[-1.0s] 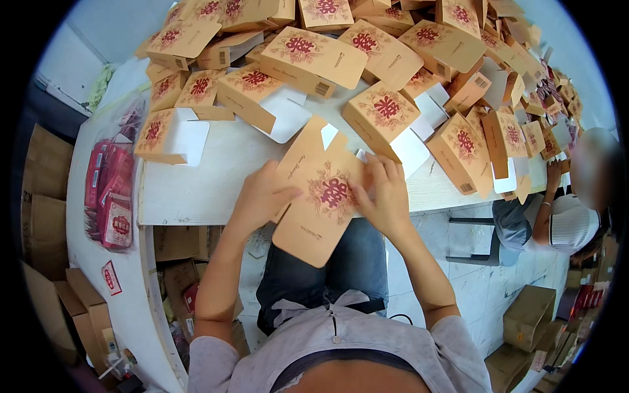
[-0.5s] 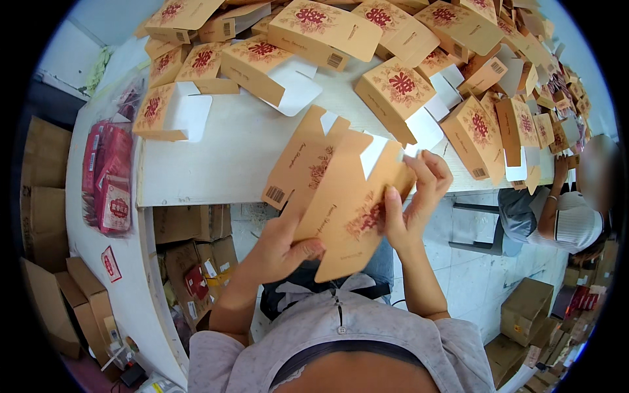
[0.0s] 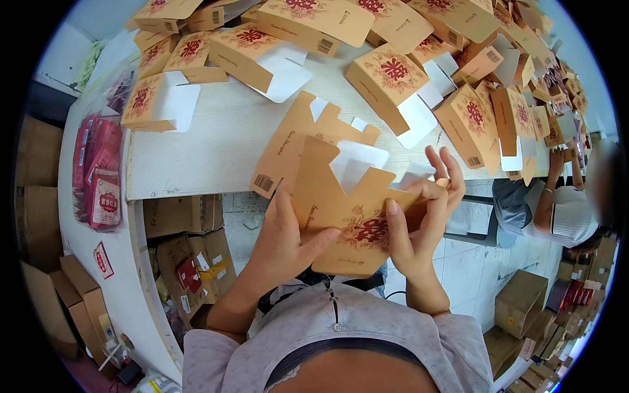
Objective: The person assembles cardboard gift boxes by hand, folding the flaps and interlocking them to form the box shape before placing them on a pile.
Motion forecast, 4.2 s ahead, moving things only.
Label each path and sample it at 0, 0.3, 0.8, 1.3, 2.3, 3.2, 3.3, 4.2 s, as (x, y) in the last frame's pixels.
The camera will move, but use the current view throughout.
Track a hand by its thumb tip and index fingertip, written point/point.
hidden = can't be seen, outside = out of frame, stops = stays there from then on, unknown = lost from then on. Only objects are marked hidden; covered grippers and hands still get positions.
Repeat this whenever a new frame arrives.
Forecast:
tan cardboard gift box with red print: (356, 214) (352, 211) (361, 239) (354, 253) (363, 269) (568, 116) (558, 107) hidden
tan cardboard gift box with red print: (300, 138) (300, 138) (300, 138) (300, 138) (300, 138) (300, 138) (337, 171) (315, 158)
left hand: (337, 234)/(303, 189) (352, 245)/(319, 187) (347, 278)/(337, 209) (340, 260)/(304, 204) (357, 302)/(358, 260) (279, 182)/(261, 147) (279, 178)/(259, 141) (283, 162)/(279, 135)
right hand: (393, 197)/(406, 184) (357, 215)/(383, 187) (404, 226)/(401, 195) (389, 299)/(402, 231) (372, 281)/(362, 235) (582, 146)/(571, 145) (573, 134)/(563, 137) (359, 138)/(366, 115)

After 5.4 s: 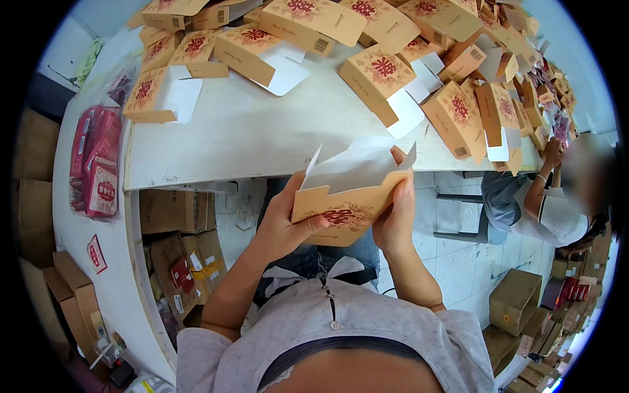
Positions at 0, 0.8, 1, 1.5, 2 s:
tan cardboard gift box with red print: (349, 196) (350, 214) (356, 212) (350, 220) (359, 237)
left hand: (335, 224)/(320, 175) (336, 218)/(315, 176) (357, 234)/(339, 198) (350, 253)/(337, 204) (339, 260)/(339, 210)
right hand: (401, 178)/(391, 147) (382, 206)/(380, 194) (397, 198)/(387, 192) (359, 228)/(352, 185) (389, 217)/(365, 188)

